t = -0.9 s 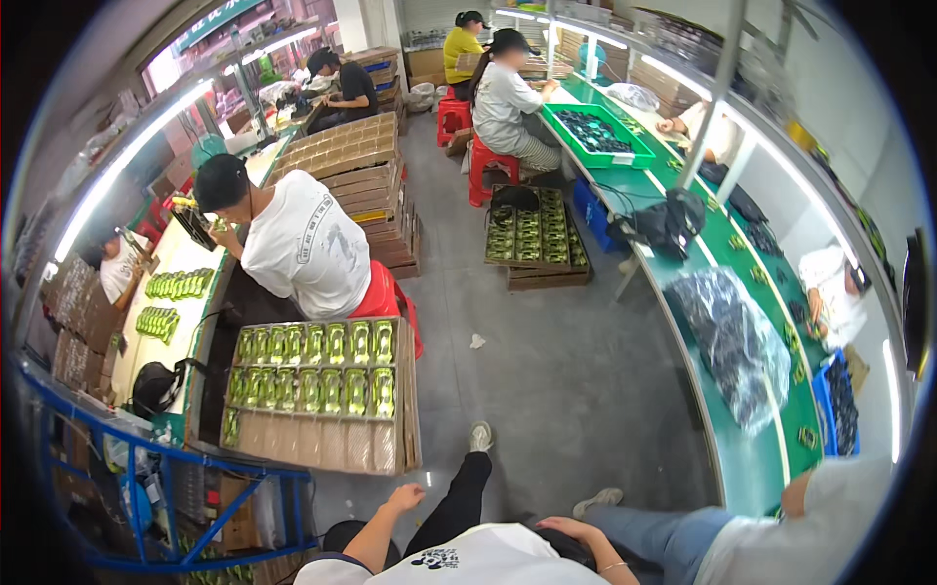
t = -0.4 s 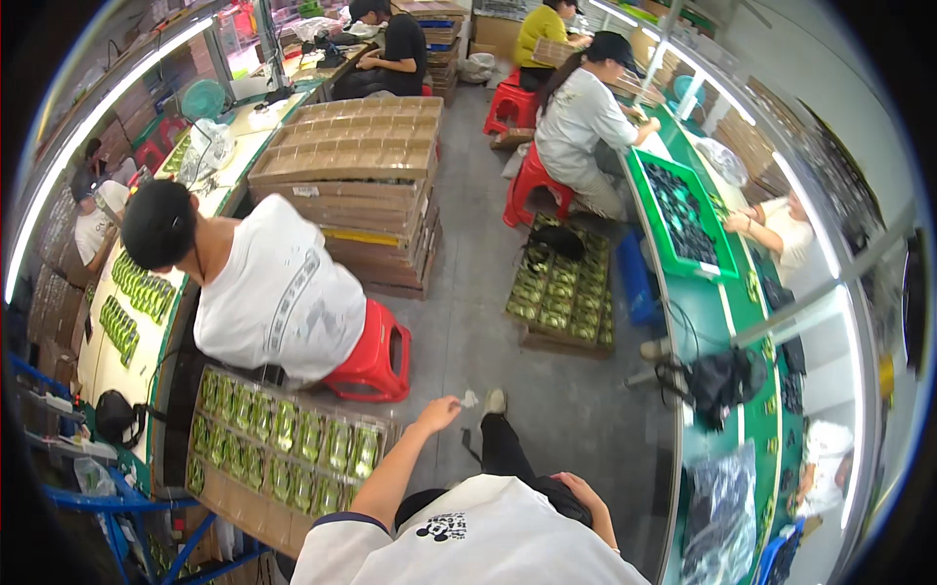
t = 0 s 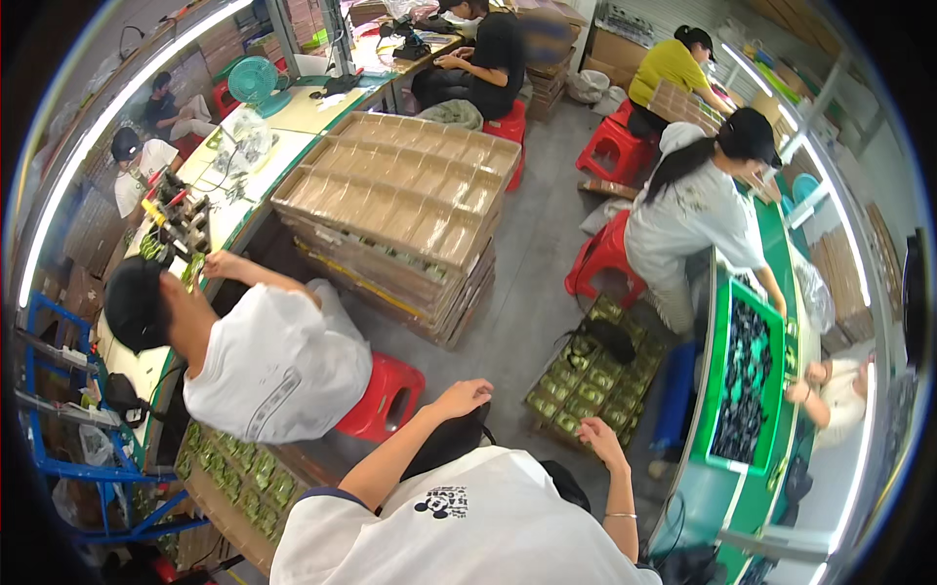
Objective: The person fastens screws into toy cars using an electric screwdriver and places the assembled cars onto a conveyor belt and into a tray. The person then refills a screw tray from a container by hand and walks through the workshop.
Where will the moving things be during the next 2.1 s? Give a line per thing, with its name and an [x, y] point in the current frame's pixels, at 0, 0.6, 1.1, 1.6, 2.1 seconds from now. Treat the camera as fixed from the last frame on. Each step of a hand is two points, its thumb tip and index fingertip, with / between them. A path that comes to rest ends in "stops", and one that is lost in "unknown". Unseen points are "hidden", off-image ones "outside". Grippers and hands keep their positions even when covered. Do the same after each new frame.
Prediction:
left hand: [487, 398]/[488, 389] [535, 225]/[533, 218] [535, 149]/[535, 147] [568, 85]/[570, 84] [563, 36]/[559, 43]
right hand: [582, 426]/[581, 421] [599, 255]/[595, 254] [601, 153]/[600, 155] [612, 119]/[610, 124] [617, 95]/[615, 97]

